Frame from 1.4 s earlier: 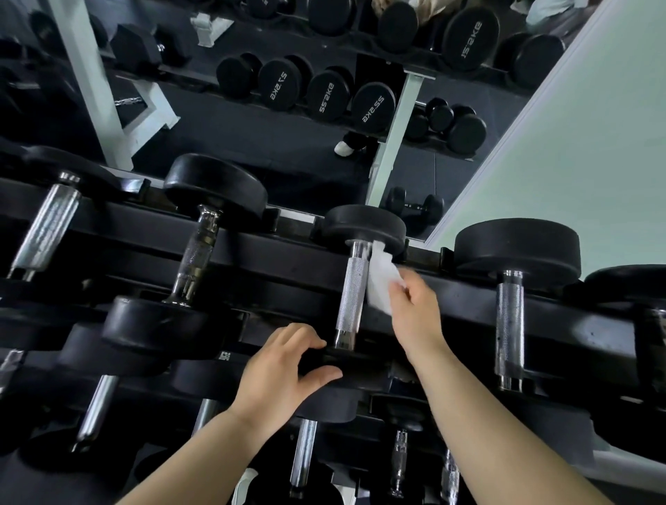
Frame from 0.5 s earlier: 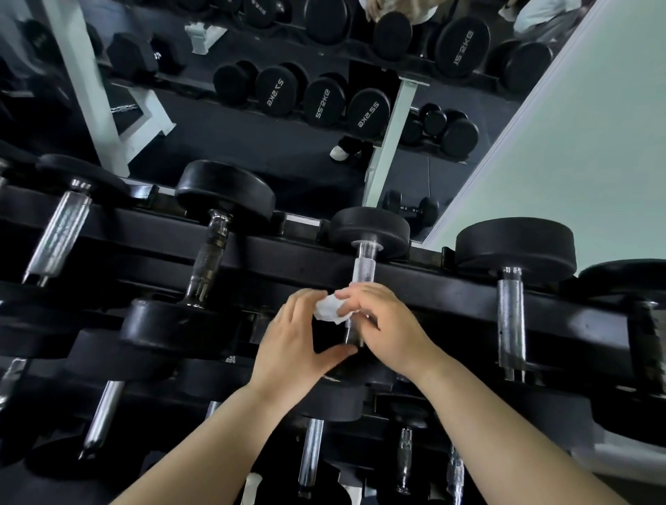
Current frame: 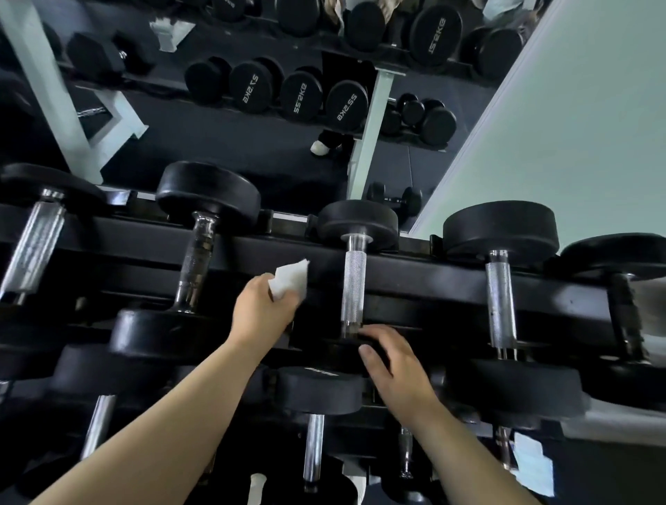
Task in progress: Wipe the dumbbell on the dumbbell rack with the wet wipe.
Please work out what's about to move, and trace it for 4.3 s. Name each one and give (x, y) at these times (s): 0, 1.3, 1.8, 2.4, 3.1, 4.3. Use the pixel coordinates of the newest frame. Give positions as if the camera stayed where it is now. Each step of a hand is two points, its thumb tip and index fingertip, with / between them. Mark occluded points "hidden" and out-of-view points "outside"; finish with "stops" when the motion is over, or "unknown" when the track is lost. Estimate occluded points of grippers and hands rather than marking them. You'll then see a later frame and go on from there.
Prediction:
white wet wipe: (290, 280) (341, 263) (338, 269) (265, 308) (191, 265) (176, 254)
left hand: (288, 285)/(286, 292) (355, 264)/(354, 264) (352, 265)/(349, 269) (267, 308)/(260, 302) (135, 330)/(136, 309) (150, 329)/(143, 303)
right hand: (350, 339)/(350, 321) (361, 346)/(351, 328) (366, 350)/(350, 329) (275, 299)/(263, 296) (205, 248)/(205, 234) (165, 273)/(174, 274)

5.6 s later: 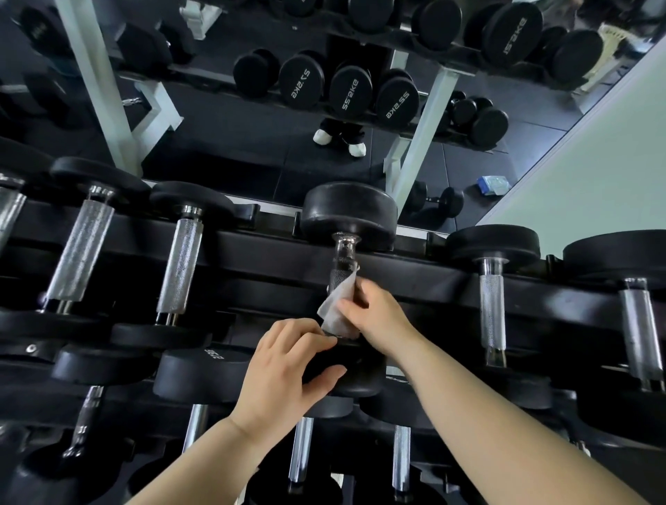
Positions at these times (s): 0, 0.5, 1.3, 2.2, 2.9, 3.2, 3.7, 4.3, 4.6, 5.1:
white wet wipe: (339, 307) (339, 307) (334, 295) (323, 297) (334, 282) (338, 264) (343, 266) (339, 293) (304, 301) (205, 331)
left hand: (340, 361)/(332, 336) (340, 361)/(332, 336) (341, 363)/(334, 334) (289, 297)/(288, 300) (335, 260)/(340, 275) (330, 237)/(332, 246) (333, 240)/(346, 258) (333, 270)/(341, 285) (298, 277)/(288, 289) (167, 305)/(157, 323)
right hand: (335, 298)/(337, 277) (327, 298)/(326, 306) (325, 309)/(311, 310) (345, 320)/(338, 309) (335, 346)/(332, 329) (338, 339)/(335, 330) (341, 344)/(336, 333) (341, 338)/(334, 333) (331, 337)/(334, 314) (216, 311)/(210, 312)

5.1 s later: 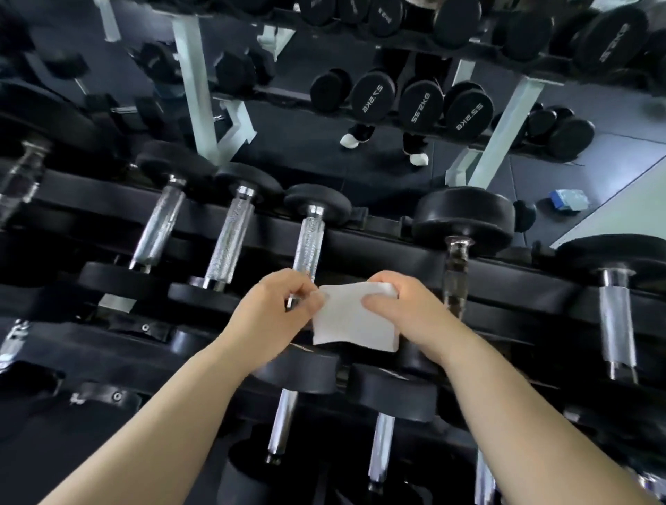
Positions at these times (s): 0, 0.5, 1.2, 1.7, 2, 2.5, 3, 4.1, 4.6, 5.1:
white wet wipe: (354, 314) (285, 235) (292, 272) (291, 265) (295, 261) (289, 274) (313, 262) (328, 247) (304, 225) (301, 231)
left hand: (321, 289)/(319, 303) (217, 288)/(226, 290) (221, 287)/(227, 291) (222, 288)/(218, 285) (222, 288)/(218, 284) (222, 287)/(224, 283) (271, 310)/(280, 310) stops
right hand: (358, 298)/(358, 298) (300, 251)/(271, 238) (304, 295)/(289, 303) (299, 283)/(289, 298) (301, 279)/(287, 289) (302, 282)/(281, 295) (307, 248)/(296, 250) (334, 238)/(318, 233) (296, 250)/(296, 264) (291, 253)/(286, 264)

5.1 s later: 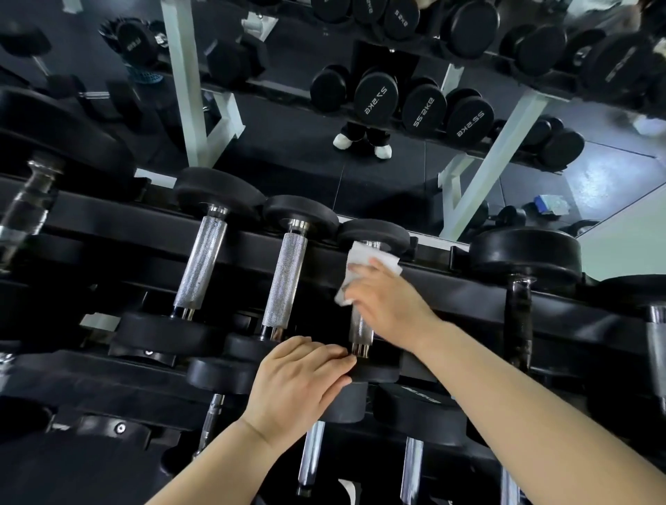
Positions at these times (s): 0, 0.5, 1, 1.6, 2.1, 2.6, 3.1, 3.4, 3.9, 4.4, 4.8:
white wet wipe: (364, 270) (372, 305) (357, 299) (289, 274) (285, 282) (286, 289) (306, 298) (312, 273) (309, 283) (303, 307) (284, 281)
left hand: (350, 370)/(352, 363) (349, 374)/(350, 366) (267, 365)/(264, 342) (250, 361)/(265, 346) (256, 357)/(261, 336) (255, 359)/(261, 337) (256, 358)/(260, 340) stops
right hand: (357, 295)/(346, 304) (369, 327)/(346, 312) (374, 270)/(360, 268) (271, 301)/(257, 303) (264, 308)/(253, 309) (260, 318)/(260, 321) (309, 274)/(288, 274) (313, 257)/(307, 254) (305, 271)/(297, 263) (301, 292)/(294, 285) (285, 300)/(262, 280)

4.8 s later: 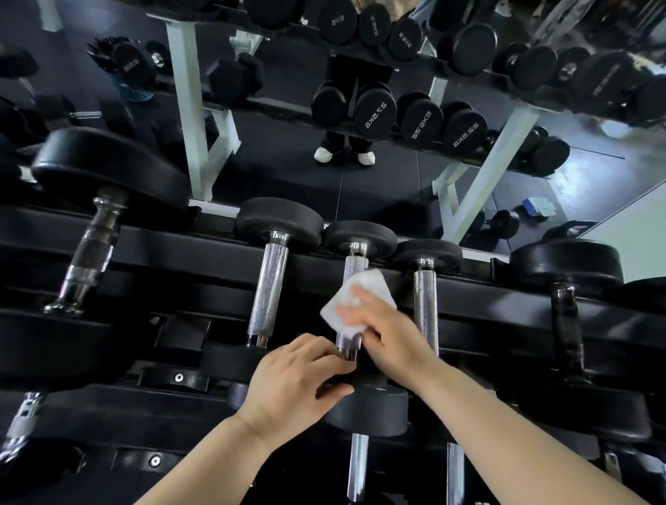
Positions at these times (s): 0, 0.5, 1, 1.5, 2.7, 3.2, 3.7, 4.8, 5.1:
white wet wipe: (357, 302) (352, 288) (355, 271) (405, 291) (394, 312) (266, 251) (263, 262) (263, 262) (293, 285)
left hand: (353, 384)/(356, 366) (351, 384)/(352, 369) (352, 380)/(354, 365) (354, 380)/(356, 357) (289, 377)/(281, 353) (238, 380)/(244, 346) (224, 386)/(232, 348) (226, 379)/(230, 340) (227, 380)/(230, 341)
right hand: (360, 321)/(335, 302) (336, 310)/(324, 317) (355, 295)/(340, 296) (410, 284)/(397, 281) (399, 315)/(388, 303) (289, 266)/(268, 245) (264, 277)/(237, 275) (270, 277)/(245, 265) (304, 286)/(278, 271)

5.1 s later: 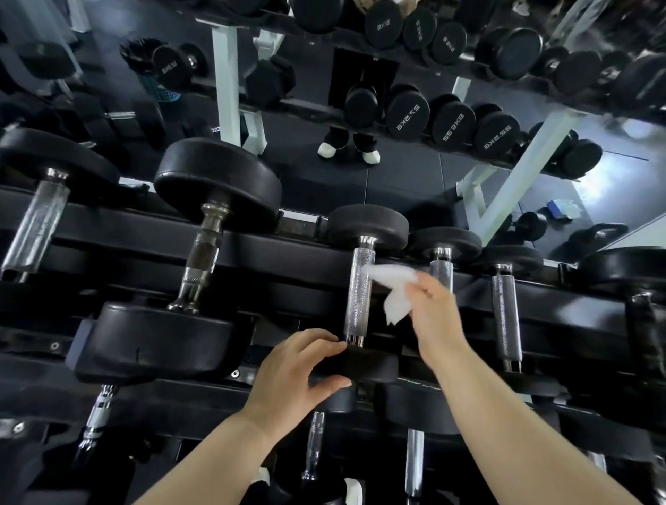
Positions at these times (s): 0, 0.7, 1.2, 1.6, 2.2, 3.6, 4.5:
white wet wipe: (395, 288) (382, 276) (376, 308) (298, 285) (342, 310) (343, 309) (366, 312)
left hand: (350, 376)/(346, 341) (350, 375)/(348, 343) (363, 306)/(364, 278) (294, 261)/(288, 273) (362, 295)/(342, 298) (357, 293)/(342, 297) (364, 315)/(358, 321)
right hand: (403, 290)/(385, 275) (380, 284)/(371, 278) (373, 299)/(362, 293) (365, 327)/(352, 320) (355, 339)/(346, 335) (368, 338)/(348, 335) (363, 336)/(350, 338)

